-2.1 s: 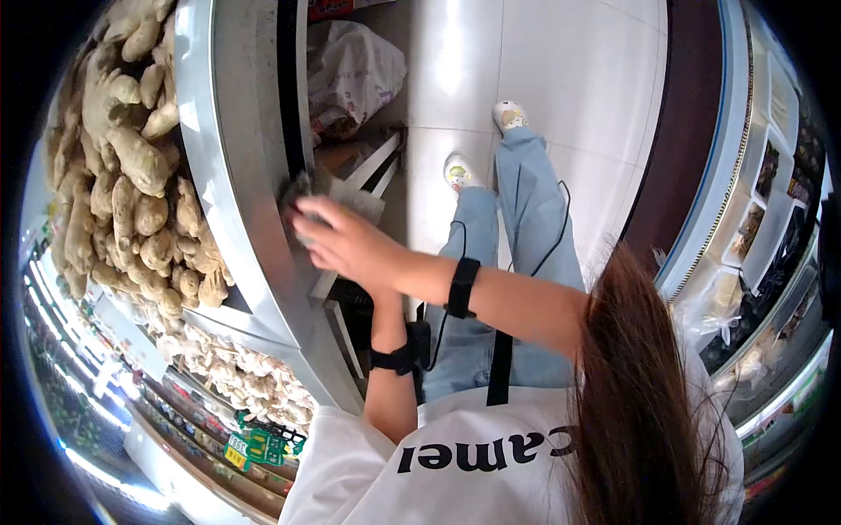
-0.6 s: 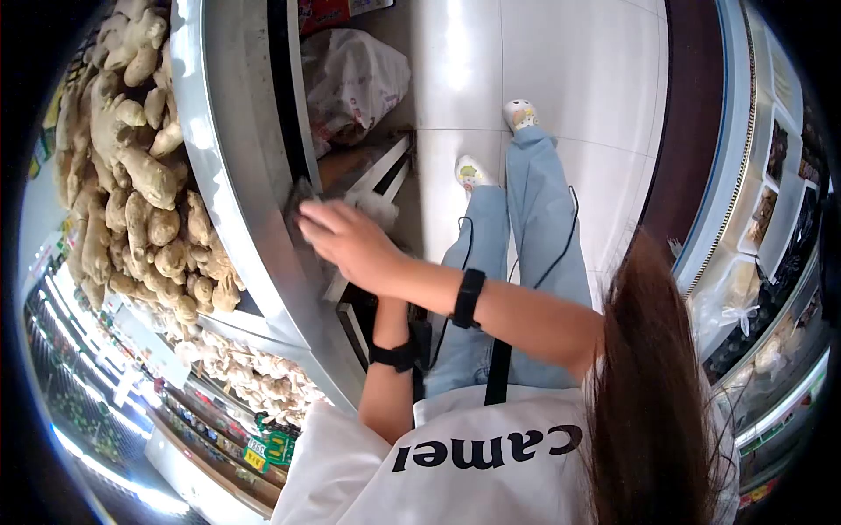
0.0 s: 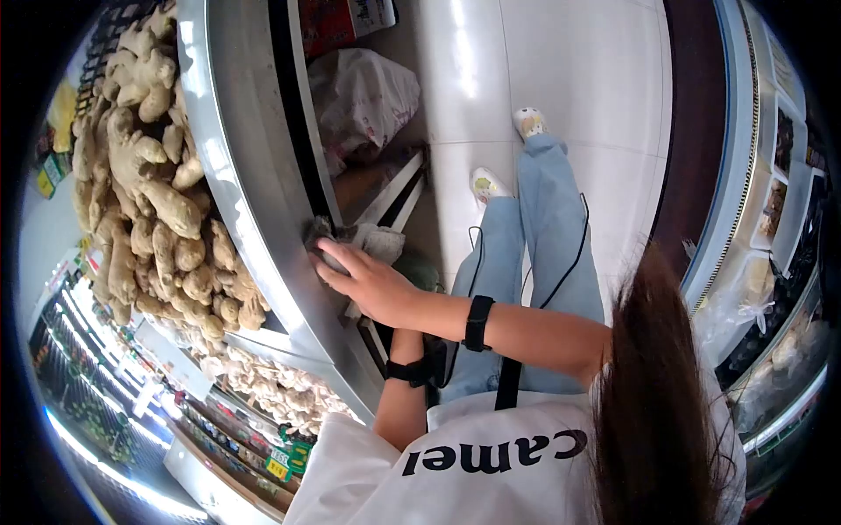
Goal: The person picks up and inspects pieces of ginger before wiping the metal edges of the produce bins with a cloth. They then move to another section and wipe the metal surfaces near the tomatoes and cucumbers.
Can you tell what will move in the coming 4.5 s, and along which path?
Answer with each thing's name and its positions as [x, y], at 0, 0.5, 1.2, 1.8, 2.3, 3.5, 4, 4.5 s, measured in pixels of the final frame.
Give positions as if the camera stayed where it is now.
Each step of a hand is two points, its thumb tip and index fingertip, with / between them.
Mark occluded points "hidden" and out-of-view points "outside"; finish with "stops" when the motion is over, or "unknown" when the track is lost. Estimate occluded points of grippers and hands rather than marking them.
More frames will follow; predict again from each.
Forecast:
gray cleaning cloth: [344, 244] [281, 81] [294, 34] [294, 14] [322, 127] [299, 19] outside [285, 34]
left hand: [384, 267]/[356, 259] [340, 161]/[313, 150] [348, 107]/[331, 99] [347, 84]/[337, 78] [388, 185]/[374, 181] [384, 149]/[374, 152] outside [372, 104]/[360, 132]
right hand: [351, 285]/[318, 262] [292, 133]/[278, 105] [296, 81]/[273, 45] [294, 54]/[267, 26] [320, 178]/[277, 154] [301, 64]/[263, 13] outside [266, 89]/[238, 28]

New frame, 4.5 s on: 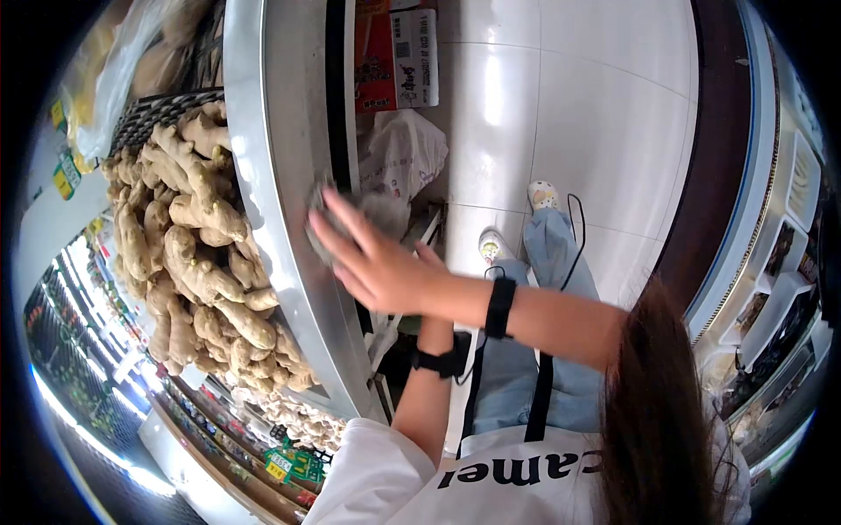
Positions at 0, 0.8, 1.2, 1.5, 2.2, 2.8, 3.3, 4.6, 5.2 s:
gray cleaning cloth: [357, 215] [345, 203] [381, 328] [384, 333] [436, 372] [424, 387] [379, 355] [402, 320] [386, 350]
left hand: [416, 236]/[400, 247] [426, 224]/[410, 216] [430, 321]/[413, 315] [425, 320]/[409, 308] [455, 368]/[446, 365] [441, 392]/[426, 384] [412, 334]/[399, 326] [409, 311]/[404, 306] [422, 330]/[410, 326]
right hand: [339, 260]/[314, 215] [344, 228]/[320, 185] [383, 348]/[365, 334] [387, 344]/[371, 333] [447, 376]/[439, 364] [431, 389]/[426, 378] [386, 359]/[374, 361] [407, 329]/[394, 316] [392, 357]/[378, 355]

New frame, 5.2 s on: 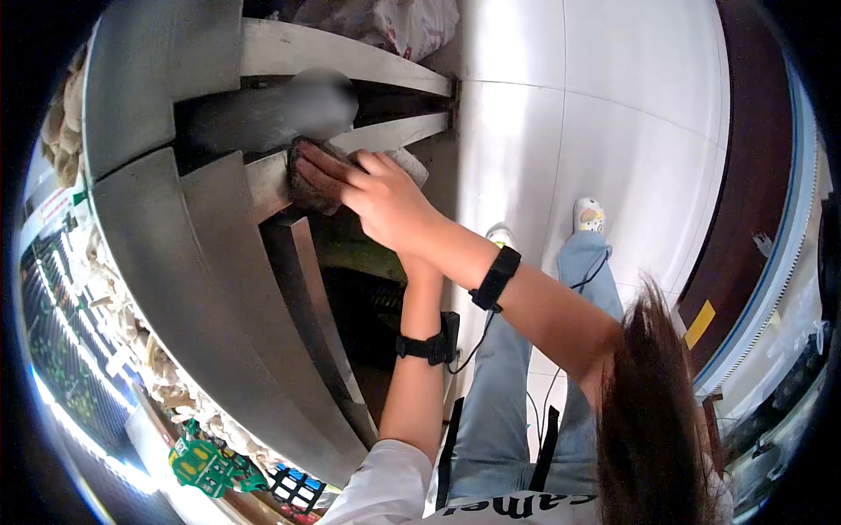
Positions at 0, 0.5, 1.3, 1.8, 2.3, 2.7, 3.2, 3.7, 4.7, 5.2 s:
gray cleaning cloth: [328, 171] [320, 161] [359, 145] [320, 142] [333, 158] [342, 145] [329, 150] [388, 147] [348, 163] [414, 135]
left hand: [424, 211]/[402, 208] [431, 196]/[417, 179] [426, 192]/[405, 176] [392, 198]/[359, 186] [389, 211]/[365, 202] [426, 193]/[405, 176] [423, 207]/[390, 195] [445, 204]/[427, 188] [423, 229]/[408, 218] [419, 201]/[409, 188]
right hand: [345, 200]/[306, 176] [336, 196]/[337, 193] [368, 190]/[355, 183] [324, 203]/[307, 193] [326, 219]/[299, 211] [346, 200]/[347, 193] [331, 205]/[290, 202] [389, 181]/[374, 171] [339, 210]/[299, 168] [418, 163]/[409, 117]

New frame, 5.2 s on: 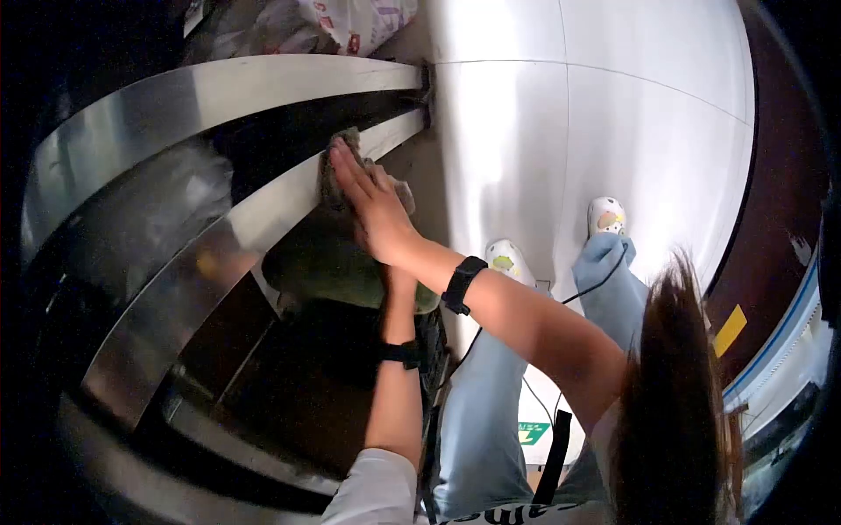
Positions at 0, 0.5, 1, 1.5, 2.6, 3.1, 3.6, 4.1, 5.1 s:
gray cleaning cloth: [352, 168] [360, 187] [406, 143] [419, 161] outside hidden hidden hidden hidden
left hand: [394, 227]/[380, 212] [422, 225]/[399, 213] [439, 187]/[421, 175] [448, 207]/[435, 195] outside unknown
right hand: [368, 205]/[337, 145] [361, 213]/[336, 157] [413, 156]/[407, 111] [416, 176]/[398, 142] outside/[699, 516] unknown

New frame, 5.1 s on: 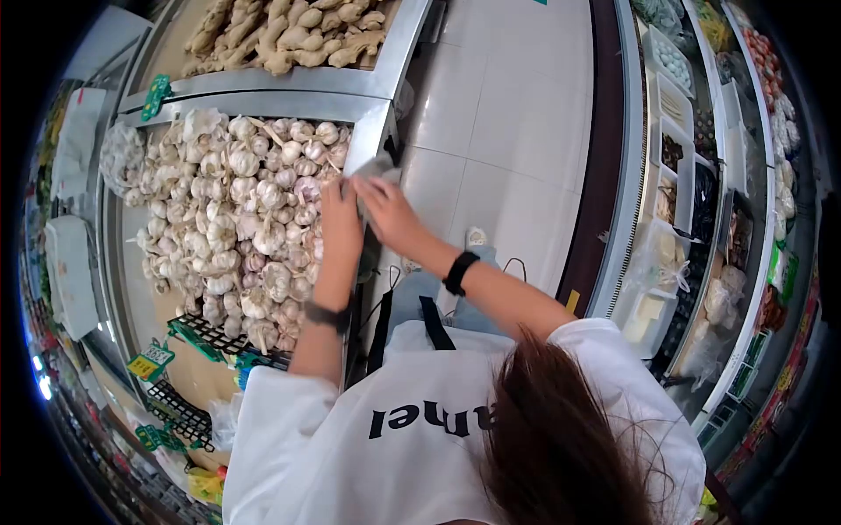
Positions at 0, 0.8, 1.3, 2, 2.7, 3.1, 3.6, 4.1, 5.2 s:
gray cleaning cloth: [376, 173] [402, 96] [362, 254] [355, 260] [371, 197] [358, 290] [359, 212] [352, 304] [353, 350]
left hand: [351, 200]/[355, 177] [373, 111]/[371, 103] [345, 280]/[341, 267] [337, 301]/[330, 279] [343, 223]/[334, 215] [349, 318]/[338, 300] [337, 240]/[327, 226] [340, 331]/[330, 314] [346, 385]/[338, 369]
right hand: [374, 214]/[359, 179] [387, 118]/[373, 98] [363, 281]/[340, 264] [346, 297]/[328, 280] [347, 231]/[335, 213] [355, 323]/[335, 304] [342, 246]/[329, 224] [347, 337]/[331, 317] [352, 380]/[334, 369]

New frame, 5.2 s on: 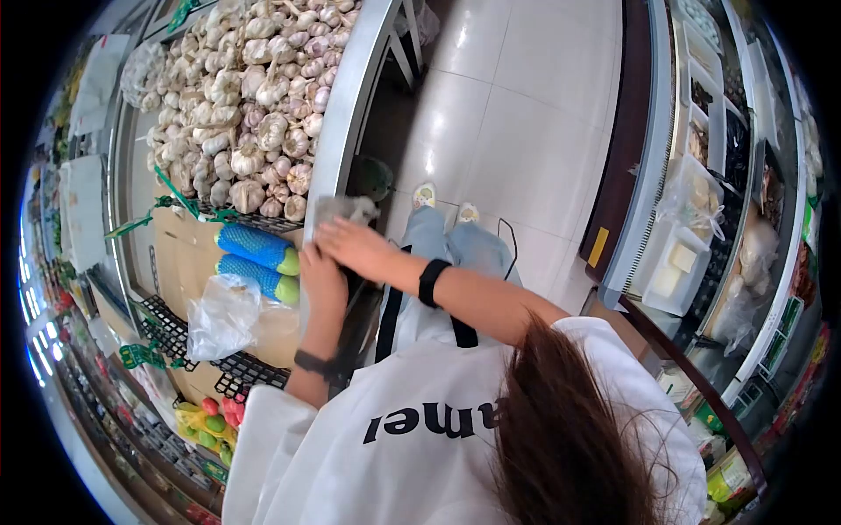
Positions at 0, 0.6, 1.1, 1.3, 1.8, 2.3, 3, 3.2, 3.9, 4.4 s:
gray cleaning cloth: [344, 213] [363, 192] [363, 152] [381, 82] outside [394, 23] outside outside [405, 5] [402, 2]
left hand: [331, 260]/[324, 237] [336, 234]/[332, 200] [330, 183]/[339, 149] [344, 107]/[360, 72] outside [365, 42]/[384, 8] unknown
right hand: [338, 251]/[319, 235] [364, 211]/[354, 185] [340, 189]/[352, 142] [358, 113]/[380, 71] outside [378, 43]/[399, 19] outside outside [385, 12]/outside [394, 6]/outside

